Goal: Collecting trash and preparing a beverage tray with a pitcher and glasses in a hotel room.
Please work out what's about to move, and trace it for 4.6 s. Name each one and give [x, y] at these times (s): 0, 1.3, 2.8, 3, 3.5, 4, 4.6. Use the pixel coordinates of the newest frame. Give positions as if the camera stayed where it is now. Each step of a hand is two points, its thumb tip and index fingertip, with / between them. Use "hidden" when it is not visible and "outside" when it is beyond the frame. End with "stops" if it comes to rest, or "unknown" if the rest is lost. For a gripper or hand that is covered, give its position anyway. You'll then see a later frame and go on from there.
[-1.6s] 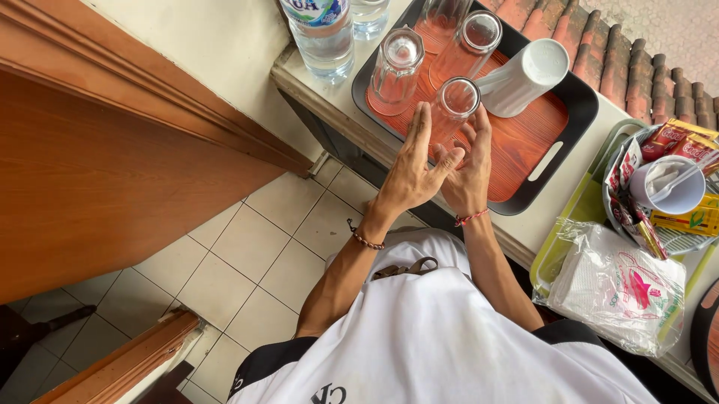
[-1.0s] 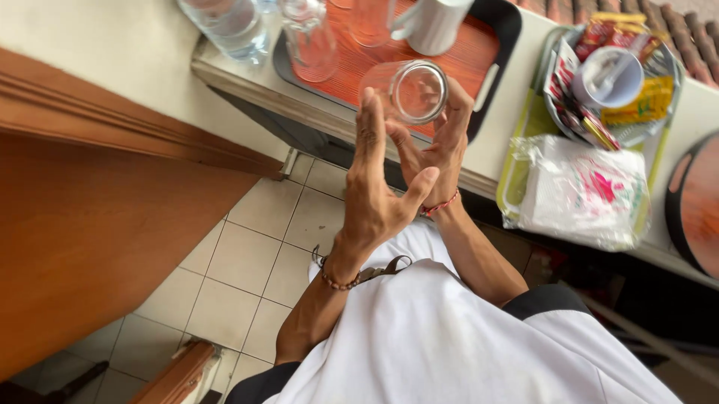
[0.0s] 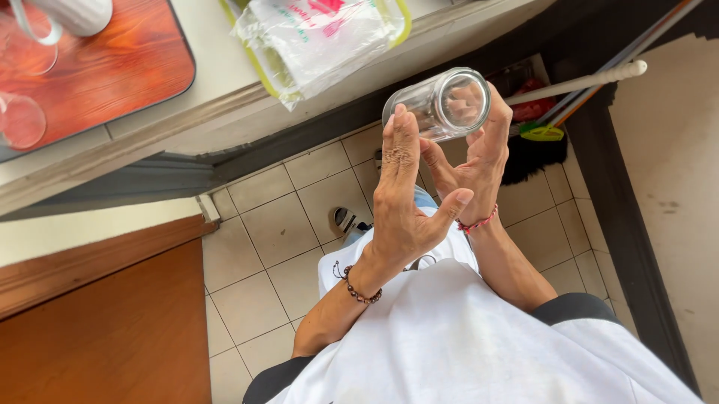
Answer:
clear drinking glass: [438, 107] outside outside stops
left hand: [471, 193]/[402, 118] outside [362, 44]/[333, 11] [293, 115]/[259, 94] [196, 237]/[172, 226] [82, 193]/[57, 182] outside
right hand: [414, 146]/[472, 93] outside [387, 15]/outside [335, 78]/[316, 44] [249, 174]/[226, 159] [106, 124]/[81, 107] outside

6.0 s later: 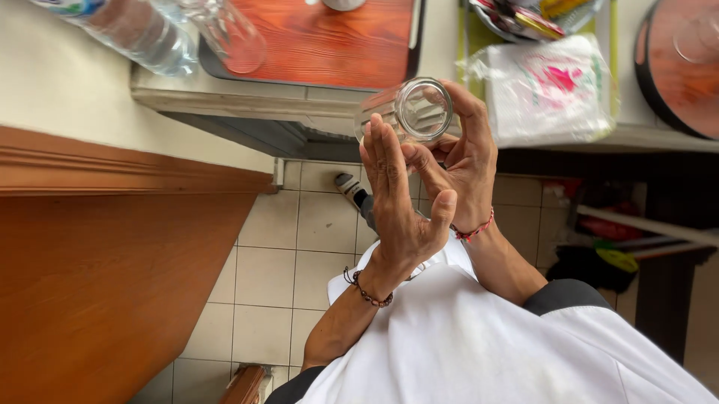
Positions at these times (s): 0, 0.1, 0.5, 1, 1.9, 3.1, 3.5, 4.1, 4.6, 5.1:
clear drinking glass: [407, 114] [439, 143] [566, 211] [707, 235] outside outside outside outside outside outside
round wood-pattern tray with black rim: [682, 65] [682, 65] [682, 65] [682, 65] [682, 65] [682, 65] [682, 65] [710, 52] [695, 54] [702, 74]
left hand: [453, 191]/[381, 130] [487, 229]/[418, 159] [606, 310]/[565, 226] outside outside outside [692, 69]/[686, 29] [642, 46]/[608, 22] [635, 46]/[610, 26] [646, 80]/[613, 62]
right hand: [403, 146]/[443, 86] [436, 175]/[481, 119] [568, 245]/[637, 215] [716, 257]/outside outside outside outside outside outside outside

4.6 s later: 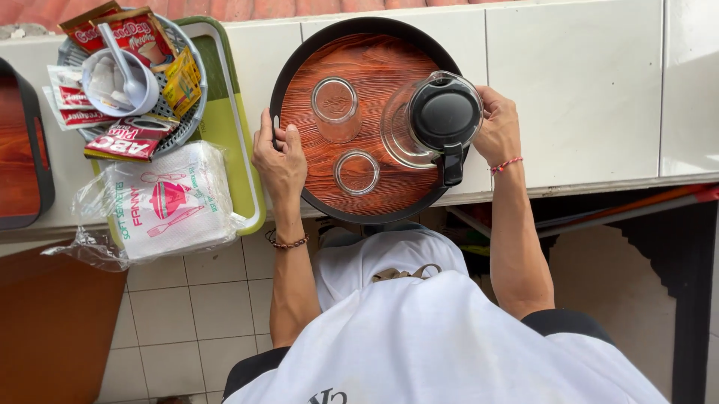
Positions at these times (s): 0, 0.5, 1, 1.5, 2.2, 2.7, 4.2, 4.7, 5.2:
clear drinking glass: [336, 109] [345, 138] [359, 171] [347, 228] [302, 315] [323, 371] outside outside outside
clear drinking glass: [356, 177] [374, 197] [390, 229] [376, 285] [343, 361] [374, 398] outside outside outside
round wood-pattern tray with black rim: [367, 120] [383, 135] [398, 155] [390, 197] [347, 252] [352, 293] [249, 401] outside outside
glass pitcher with black lid: [433, 119] [437, 133] [448, 155] [432, 211] [373, 279] [369, 319] outside outside outside
left hand: [293, 126]/[268, 107] [308, 161]/[275, 146] [317, 197]/[288, 183] [305, 249]/[277, 235] [274, 333]/[250, 325] [309, 392]/[288, 392] outside outside outside
right hand: [454, 103]/[457, 93] [461, 101]/[467, 98] [480, 108]/[475, 104] [467, 157]/[461, 155] [385, 220]/[385, 211] [360, 259]/[360, 254] [197, 397]/[195, 392] outside outside

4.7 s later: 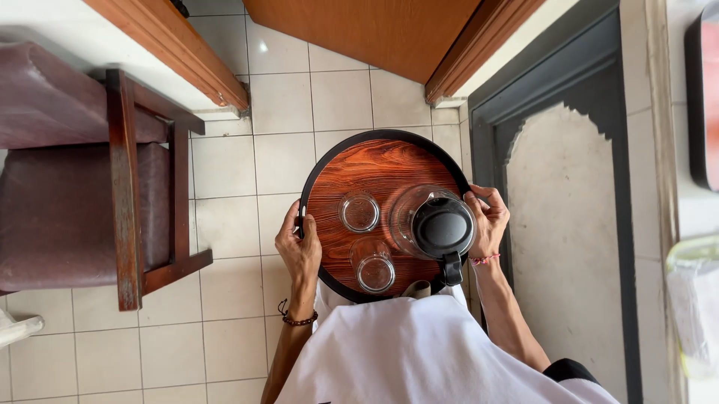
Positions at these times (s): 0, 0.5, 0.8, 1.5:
clear drinking glass: [358, 213] [342, 133] [314, 70] outside
clear drinking glass: [372, 266] [362, 183] [333, 118] outside
round wood-pattern tray with black rim: [385, 215] [367, 134] [337, 68] outside
glass pitcher with black lid: [431, 223] [415, 131] [385, 65] outside
left hand: [309, 216]/[299, 201] [284, 147]/[281, 131] [255, 83]/[252, 68] outside
right hand: [470, 192]/[468, 189] [447, 98]/[446, 94] [417, 31]/[416, 29] outside

